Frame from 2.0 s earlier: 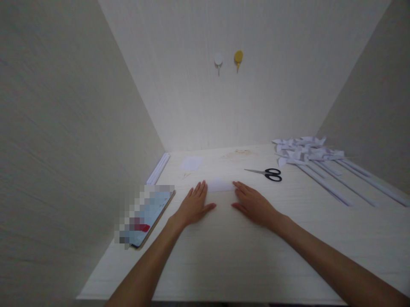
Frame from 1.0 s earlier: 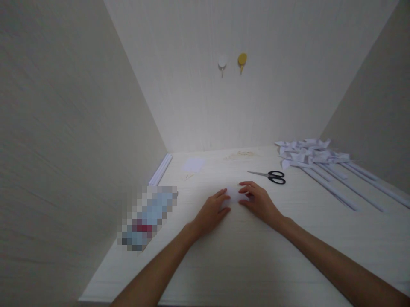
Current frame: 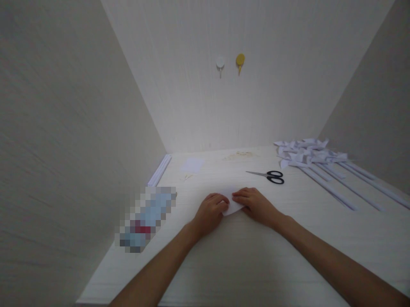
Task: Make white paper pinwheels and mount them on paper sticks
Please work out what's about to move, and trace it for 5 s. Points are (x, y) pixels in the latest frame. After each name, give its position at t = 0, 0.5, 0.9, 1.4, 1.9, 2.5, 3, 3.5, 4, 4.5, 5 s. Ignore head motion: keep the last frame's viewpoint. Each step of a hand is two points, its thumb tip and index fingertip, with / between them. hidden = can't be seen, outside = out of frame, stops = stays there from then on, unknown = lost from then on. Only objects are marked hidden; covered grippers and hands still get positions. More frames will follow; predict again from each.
folded white paper square: (232, 204) (229, 199) (231, 204) (237, 205) (240, 206) (241, 210) stops
left hand: (218, 208)/(228, 212) (215, 205)/(226, 197) (225, 222)/(229, 201) (235, 243)/(234, 220) (235, 241)/(239, 209) (236, 241)/(240, 212) (236, 238)/(241, 214) (235, 237)/(242, 213) (235, 237)/(241, 215) stops
right hand: (242, 204)/(231, 202) (240, 208)/(232, 208) (241, 208)/(234, 210) (242, 197)/(244, 202) (244, 193)/(245, 198) (244, 198)/(247, 201) (242, 196)/(244, 199) stops

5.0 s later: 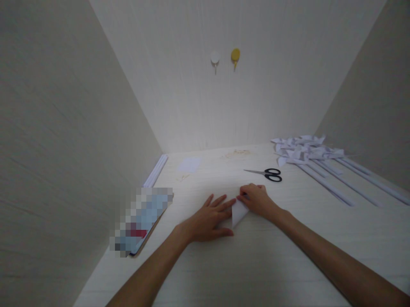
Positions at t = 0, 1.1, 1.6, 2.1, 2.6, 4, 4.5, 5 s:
folded white paper square: (237, 211) (240, 211) (237, 211) (242, 207) (245, 206) (234, 205) (235, 199) (233, 197)
left hand: (234, 238)/(240, 217) (238, 232)/(246, 215) (242, 249)/(249, 220) (233, 251)/(242, 229) (235, 249)/(240, 236) (232, 220)/(236, 207) (231, 219)/(237, 204) (231, 229)/(235, 205)
right hand: (239, 195)/(241, 199) (239, 196)/(241, 198) (239, 198)/(236, 195) (253, 185)/(245, 183) (252, 185)/(245, 183) (240, 212)/(233, 191) (241, 202)/(236, 186) (240, 207)/(232, 190)

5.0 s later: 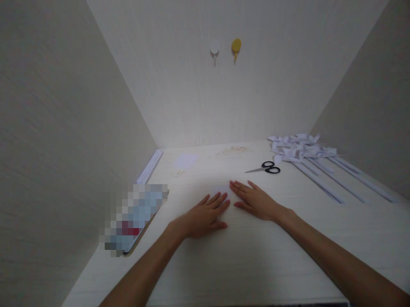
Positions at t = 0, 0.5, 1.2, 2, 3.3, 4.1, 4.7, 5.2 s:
folded white paper square: (229, 194) (224, 198) (228, 200) (215, 181) (206, 172) (206, 173) (207, 173) (201, 173)
black-handled scissors: (264, 169) (264, 169) (264, 169) (260, 171) (239, 185) (234, 199) stops
left hand: (227, 226)/(231, 202) (215, 209)/(221, 199) (230, 212)/(223, 183) (218, 186)/(217, 187) (209, 181)/(208, 184) (209, 180)/(210, 180) (209, 180)/(211, 181) (205, 179)/(206, 178)
right hand: (236, 204)/(229, 187) (234, 200)/(229, 187) (235, 198)/(231, 185) (265, 175)/(258, 171) (240, 191)/(234, 189) (232, 207)/(229, 204) (232, 208)/(229, 204) (235, 205)/(231, 198)

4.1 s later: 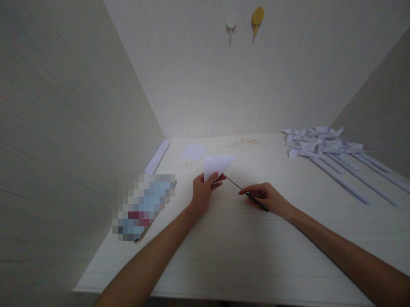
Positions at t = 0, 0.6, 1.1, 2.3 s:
folded white paper square: (215, 165) (216, 165) (210, 165) (241, 181)
black-handled scissors: (247, 194) (246, 194) (246, 193) (271, 173)
left hand: (218, 173)/(219, 172) (219, 173)/(220, 173) (215, 171)/(214, 171) (233, 187)/(240, 189)
right hand: (243, 202)/(239, 198) (243, 202)/(238, 198) (245, 199)/(241, 192) (255, 176)/(248, 181)

